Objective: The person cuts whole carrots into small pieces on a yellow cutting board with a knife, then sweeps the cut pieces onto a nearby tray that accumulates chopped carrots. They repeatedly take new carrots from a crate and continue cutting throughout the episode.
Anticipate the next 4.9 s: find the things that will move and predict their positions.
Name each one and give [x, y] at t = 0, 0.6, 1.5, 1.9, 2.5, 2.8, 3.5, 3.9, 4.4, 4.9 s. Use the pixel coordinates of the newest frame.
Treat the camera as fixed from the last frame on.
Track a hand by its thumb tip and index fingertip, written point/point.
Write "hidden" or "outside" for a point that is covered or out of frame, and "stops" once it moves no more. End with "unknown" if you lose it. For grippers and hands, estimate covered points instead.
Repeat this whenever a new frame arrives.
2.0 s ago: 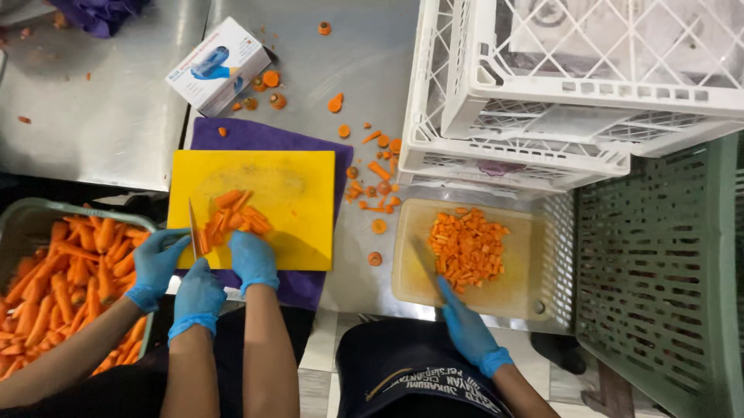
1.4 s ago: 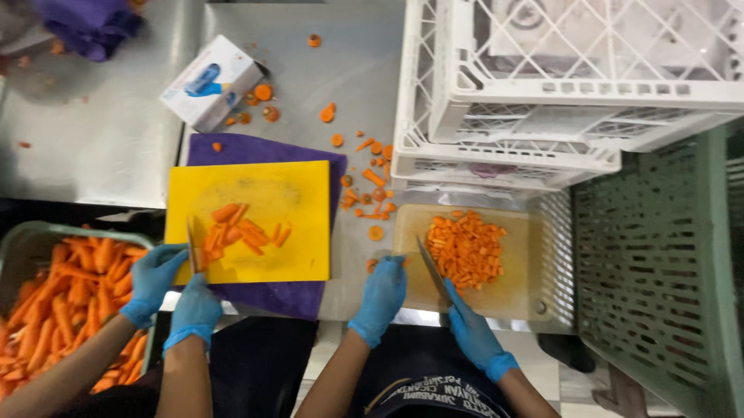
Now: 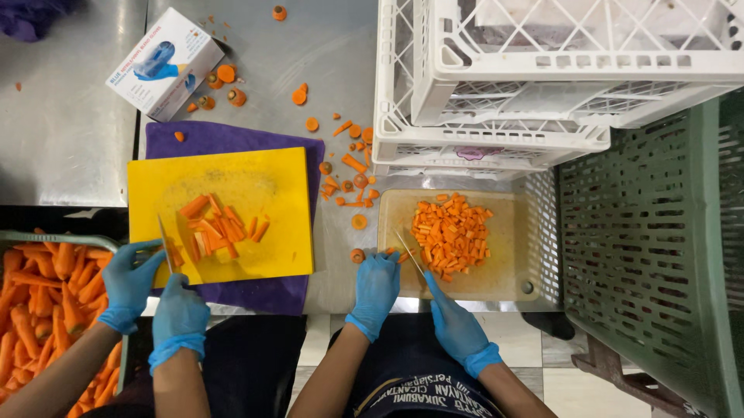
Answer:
kitchen knife with narrow blade: [415, 260] [416, 260] [409, 271] [414, 257] [406, 249] [405, 260] [421, 243] [417, 256] [416, 258] [404, 261]
carrot sticks: [400, 257] [399, 255] [383, 255] [401, 260] hidden hidden hidden hidden hidden hidden
pair of carrot sticks: [258, 229] [258, 229] [258, 229] [258, 229] [258, 229] [258, 229] [263, 228] [400, 256] [401, 258] hidden
left hand: [397, 264]/[395, 254] [401, 262]/[396, 252] [383, 264]/[378, 252] [400, 269]/[394, 253] [403, 264]/[404, 259] [230, 284]/[229, 278] [262, 235]/[262, 227] [399, 263]/[400, 253] [400, 269]/[396, 250] [399, 266]/[398, 260]
right hand: [432, 307]/[432, 273] [431, 309]/[431, 273] [426, 309]/[425, 275] [430, 305]/[430, 270] [420, 285]/[419, 255] [425, 297]/[421, 266] [436, 283]/[436, 252] [433, 295]/[432, 264] [432, 302]/[432, 271] [426, 304]/[422, 273]

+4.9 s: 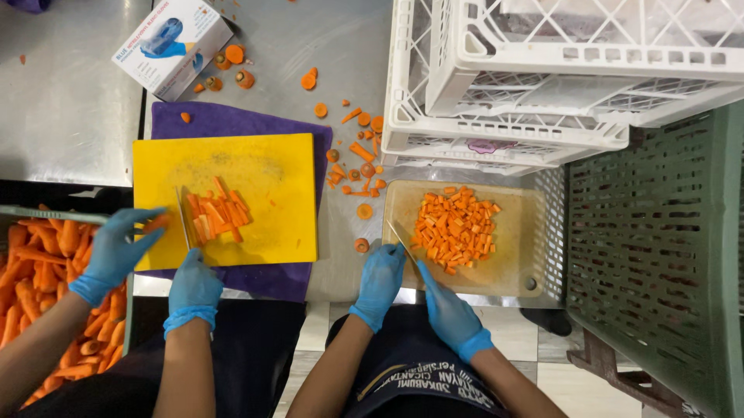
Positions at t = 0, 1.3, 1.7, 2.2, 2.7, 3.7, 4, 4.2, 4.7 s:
kitchen knife with narrow blade: [408, 252] [398, 255] [423, 245] [419, 245] [418, 246] [413, 264] [408, 252] [419, 264] [415, 258]
left hand: [402, 257]/[402, 251] [248, 206]/[236, 194] [384, 249]/[388, 232] [405, 269]/[401, 236] [403, 267]/[400, 241] [405, 263]/[404, 258] [405, 263]/[403, 259] [407, 260]/[405, 258] [282, 219]/[281, 221]
right hand: [428, 296]/[425, 265] [421, 292]/[415, 260] [439, 284]/[438, 255] [434, 285]/[434, 255] [431, 288]/[432, 256] [430, 307]/[428, 272] [426, 294]/[425, 262] [436, 301]/[436, 269] [434, 294]/[431, 263]

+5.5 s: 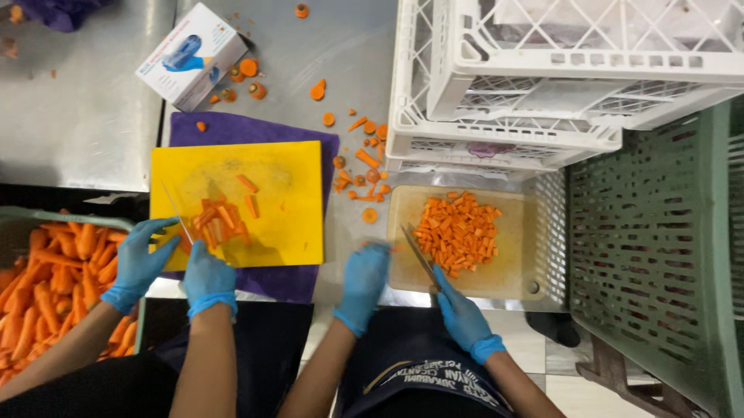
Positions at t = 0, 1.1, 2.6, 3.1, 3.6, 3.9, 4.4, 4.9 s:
kitchen knife with narrow blade: [421, 258] [432, 252] [420, 272] [413, 250] [420, 263] [409, 273] [427, 254] [420, 272]
short carrot stick: [392, 247] [414, 248] [412, 259] [409, 265] hidden hidden hidden hidden
left hand: [384, 251]/[384, 249] [272, 271]/[269, 271] [408, 272]/[405, 263] [407, 272]/[405, 264] [283, 210]/[261, 200] [254, 190]/[253, 192] [408, 270]/[403, 254] [405, 269]/[404, 263]
right hand: [439, 295]/[439, 265] [444, 286]/[443, 260] [437, 315]/[432, 283] [435, 288]/[433, 262] [445, 305]/[440, 278] [435, 307]/[427, 281] [446, 293]/[441, 265] [439, 314]/[432, 281]

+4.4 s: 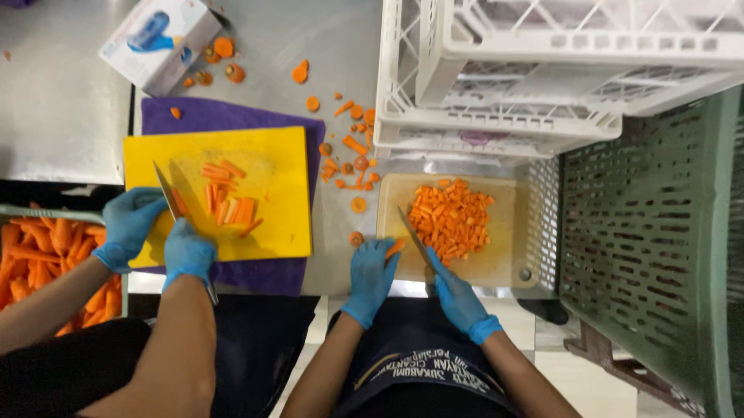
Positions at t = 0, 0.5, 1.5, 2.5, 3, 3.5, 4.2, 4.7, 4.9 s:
kitchen knife with narrow blade: [417, 240] [410, 259] [411, 264] [391, 255] [418, 238] [416, 242] [409, 255] [420, 241] [413, 250]
thin carrot sticks: hidden hidden hidden hidden [376, 223] [399, 246] stops
left hand: [399, 257]/[393, 241] [395, 256]/[394, 250] [398, 258]/[397, 254] [261, 202]/[253, 202] [375, 226]/[377, 225] [394, 262]/[389, 238] [400, 260]/[397, 247] stops
right hand: [436, 280]/[432, 251] [430, 300]/[423, 268] [427, 292]/[419, 261] [420, 293]/[413, 266] [439, 279]/[434, 250] [434, 285]/[431, 254] [431, 303]/[426, 269] [436, 287]/[434, 257] [435, 294]/[430, 260]

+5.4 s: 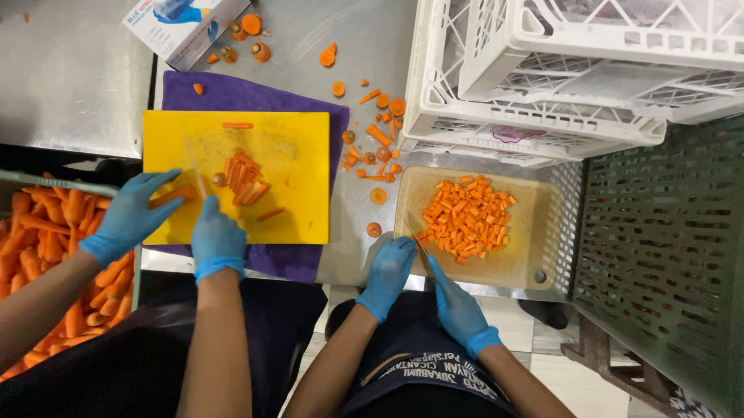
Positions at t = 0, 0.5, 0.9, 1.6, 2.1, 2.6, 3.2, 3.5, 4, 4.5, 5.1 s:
kitchen knife with narrow blade: [422, 253] [438, 239] [406, 248] [427, 240] [421, 245] [423, 247] [434, 232] [426, 244] [429, 236] [432, 237] [426, 249]
slender carrot stick: [270, 214] [270, 214] [322, 225] [411, 244] [412, 243] [414, 239] hidden hidden hidden hidden hidden
pale carrot sticks: [255, 193] [255, 193] [255, 193] [255, 193] [255, 193] [255, 193] [255, 193] [264, 198] [279, 205] [417, 240] [416, 242]
left hand: [411, 255]/[409, 246] [212, 201]/[207, 195] [282, 222]/[280, 217] [406, 254]/[404, 238] [406, 252]/[404, 245] [406, 250]/[404, 240] [403, 237]/[403, 229] [272, 204]/[254, 184] [282, 209]/[272, 200] [421, 252]/[410, 230] [409, 253]/[406, 238]
right hand: [438, 291]/[435, 258] [454, 281]/[454, 250] [434, 285]/[428, 259] [444, 288]/[442, 256] [439, 290]/[436, 258] [438, 288]/[434, 257] [451, 279]/[449, 248] [445, 289]/[442, 259] [444, 279]/[441, 250] [447, 276]/[446, 246] [442, 293]/[441, 259]

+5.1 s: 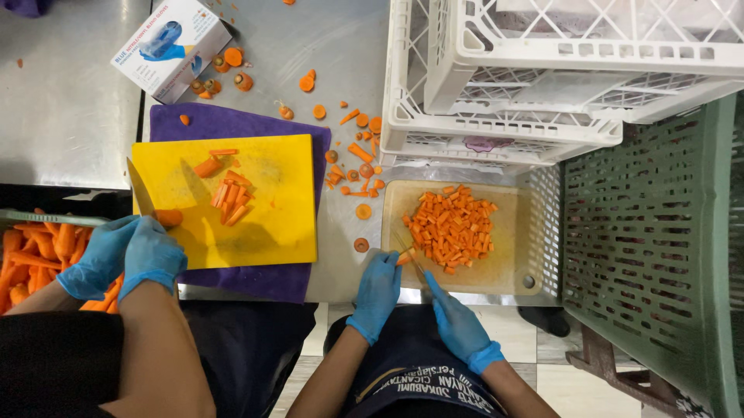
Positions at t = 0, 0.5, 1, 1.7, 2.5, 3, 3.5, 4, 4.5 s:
handful of long carrot sticks: [231, 199] [231, 199] [231, 199] [231, 199] [239, 185] [403, 261] stops
left hand: [399, 268]/[395, 253] [400, 266]/[397, 253] [402, 267]/[398, 254] [392, 256]/[385, 245] [245, 194]/[215, 172] [394, 265]/[396, 236] [404, 277]/[391, 239] [404, 279]/[395, 243] [402, 279]/[393, 246]
right hand: [434, 305]/[430, 272] [429, 290]/[427, 259] [431, 311]/[425, 278] [435, 293]/[432, 265] [433, 297]/[427, 268] [436, 292]/[432, 264] [432, 294]/[430, 264] [435, 296]/[434, 265] [435, 300]/[434, 270]

